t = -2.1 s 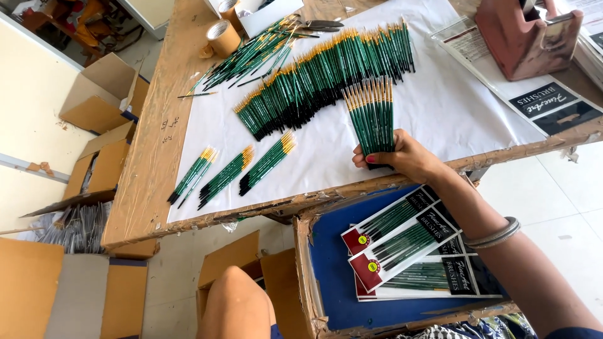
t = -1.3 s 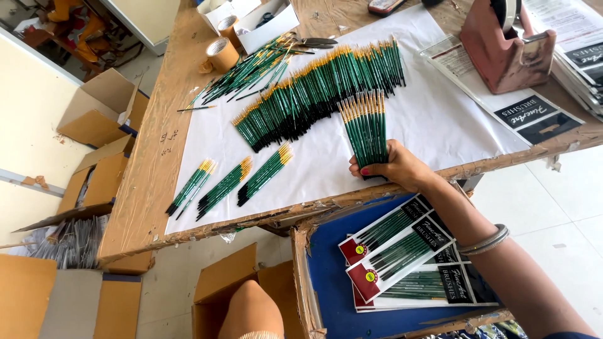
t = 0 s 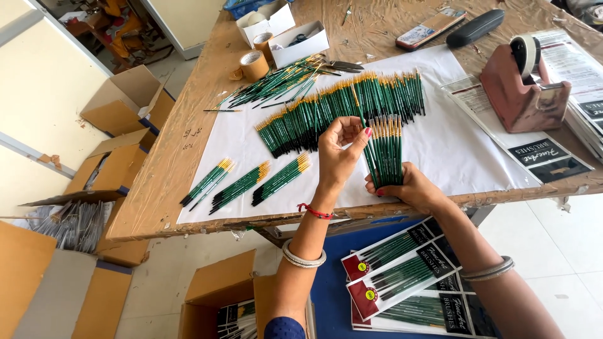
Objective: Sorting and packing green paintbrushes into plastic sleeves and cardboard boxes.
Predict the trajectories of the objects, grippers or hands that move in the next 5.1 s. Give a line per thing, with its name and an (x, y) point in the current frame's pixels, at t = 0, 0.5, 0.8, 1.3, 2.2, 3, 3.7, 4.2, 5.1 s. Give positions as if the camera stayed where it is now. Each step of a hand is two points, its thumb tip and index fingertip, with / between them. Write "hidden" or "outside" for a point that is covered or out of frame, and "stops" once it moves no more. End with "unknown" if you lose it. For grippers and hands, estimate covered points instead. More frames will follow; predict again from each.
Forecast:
bunch of green paintbrushes: (384, 155) (383, 156) (393, 151) (398, 157) (386, 158) (384, 159) (386, 158) (391, 157) (360, 156)
single green paintbrush: (364, 125) (359, 113) (324, 115) (294, 73) hidden hidden hidden hidden hidden
left hand: (369, 131)/(363, 125) (364, 119)/(360, 113) (326, 126)/(330, 119) (303, 79)/(308, 66) (400, 150)/(404, 138) (400, 152)/(408, 143) (373, 149)/(369, 144) (364, 137)/(372, 138) (379, 140)/(381, 137)
right hand: (378, 193)/(368, 180) (378, 194)/(368, 183) (380, 180)/(371, 179) (380, 184)/(372, 178) stops

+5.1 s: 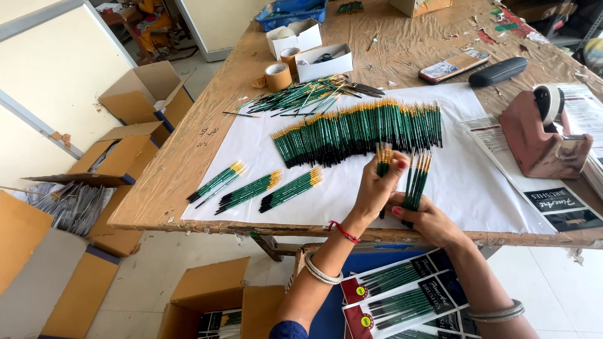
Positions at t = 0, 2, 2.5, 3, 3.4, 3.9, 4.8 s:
bunch of green paintbrushes: (383, 179) (351, 199) (350, 196) (351, 196) (348, 189) (344, 177) (358, 195)
bunch of green paintbrushes: hidden hidden hidden hidden hidden (440, 134) (454, 189)
left hand: (405, 167)/(406, 163) (367, 207)/(349, 192) (361, 204)/(346, 191) (359, 205)/(346, 191) (353, 198)/(342, 186) (351, 192)/(339, 179) (370, 189)/(366, 173)

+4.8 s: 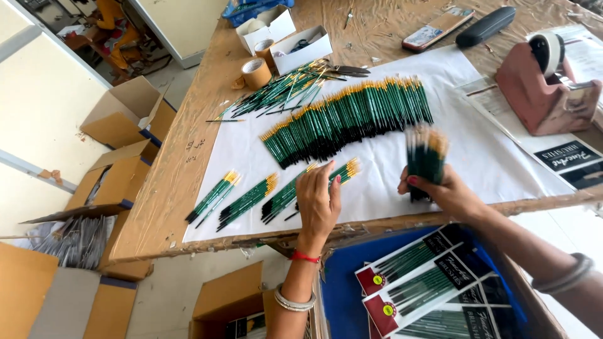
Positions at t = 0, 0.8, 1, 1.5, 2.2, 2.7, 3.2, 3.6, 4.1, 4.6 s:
bunch of green paintbrushes: (425, 164) (400, 171) (395, 171) (396, 172) (395, 169) (395, 169) (394, 170) (399, 169) stops
single green paintbrush: hidden hidden hidden hidden hidden hidden hidden (373, 172) (355, 151) (368, 171)
left hand: (341, 178)/(335, 163) (411, 190)/(412, 182) (411, 193)/(412, 183) (407, 188)/(408, 185) (404, 187)/(406, 183) (401, 186)/(407, 182) (401, 185)/(402, 183) (384, 176)/(376, 168) (358, 149)/(357, 149) (387, 172)/(383, 172)
right hand: (413, 177)/(405, 178) (393, 199)/(388, 195) (391, 202)/(387, 198) (388, 199)/(385, 196) (390, 198)/(384, 190) stops

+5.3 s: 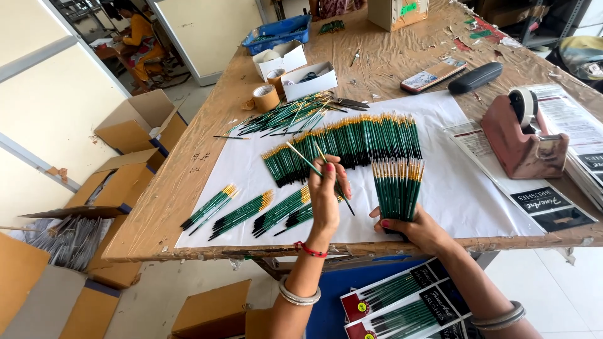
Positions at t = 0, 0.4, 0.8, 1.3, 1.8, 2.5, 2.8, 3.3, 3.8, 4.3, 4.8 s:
bunch of green paintbrushes: (397, 196) (399, 196) (427, 191) (401, 199) (393, 198) (388, 199) stops
single green paintbrush: (315, 169) (356, 182) (349, 217) hidden hidden hidden hidden hidden hidden hidden hidden
single green paintbrush: (334, 181) (356, 185) (344, 217) (291, 199) (210, 173) stops
left hand: (327, 163)/(336, 166) (360, 187)/(362, 189) (339, 207)/(347, 207) (378, 179)/(386, 167) (399, 209)/(401, 203) (397, 212)/(402, 206) (400, 214)/(402, 205) (396, 212)/(402, 202) (394, 211)/(401, 201) (395, 208)/(397, 205) (393, 209)/(395, 197)
right hand: (382, 223)/(373, 214) (385, 223)/(376, 215) (398, 210)/(390, 204) (385, 222)/(377, 215) (383, 222)/(380, 214) (381, 225)/(377, 219) (382, 227)/(378, 215) (381, 226)/(377, 207) (381, 227)/(377, 211) (380, 225)/(376, 214) (380, 227)/(384, 184)

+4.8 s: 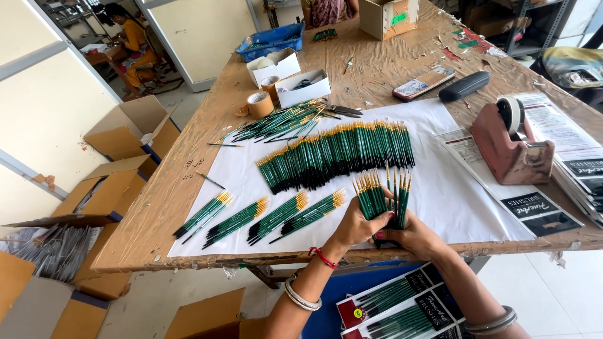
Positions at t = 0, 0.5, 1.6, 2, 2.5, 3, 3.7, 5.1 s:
bunch of green paintbrushes: (383, 204) (375, 206) (394, 197) (401, 198) (400, 197) (358, 191) (363, 189) (348, 212)
left hand: (392, 214)/(394, 201) (383, 202)/(374, 162) (379, 191)/(379, 184) (364, 176)/(372, 176) (386, 181)/(386, 183) (371, 173)/(377, 178) (397, 188)/(396, 185) (385, 230)/(364, 214)
right hand: (379, 232)/(382, 189) (377, 233)/(373, 224) (382, 224)/(376, 219) (383, 220)/(373, 210) (383, 222)/(375, 207) (382, 222)/(372, 207) (387, 218)/(376, 211) (410, 141)/(422, 148)

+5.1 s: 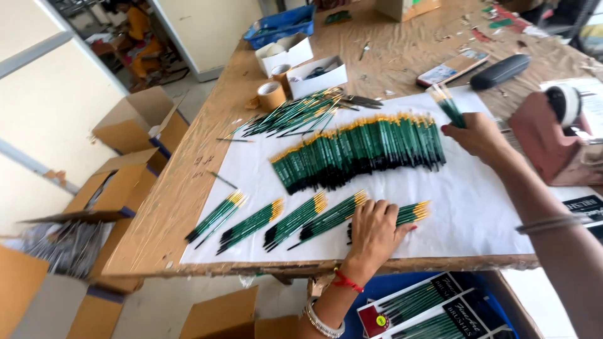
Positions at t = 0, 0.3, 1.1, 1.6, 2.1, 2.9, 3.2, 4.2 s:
bunch of green paintbrushes: (394, 218) (384, 203) (405, 223) (430, 243) stops
bunch of green paintbrushes: hidden (434, 141) (506, 190) (422, 208) (427, 207) (426, 210) (426, 225) (424, 213)
single green paintbrush: hidden hidden hidden hidden hidden (409, 199) (352, 138) hidden
left hand: (419, 231)/(395, 212) (412, 228)/(388, 204) (415, 219)/(394, 201) (443, 218)/(452, 210) (454, 235)/(453, 220) (421, 205)/(421, 196) (355, 139)/(362, 133) (448, 207)/(449, 198)
right hand: (442, 132)/(456, 139) (425, 132)/(441, 130) (466, 196)/(456, 197) (417, 236)/(408, 233) (416, 243)/(409, 227) (412, 240)/(402, 234) (412, 246)/(403, 240) (408, 239)/(399, 237)

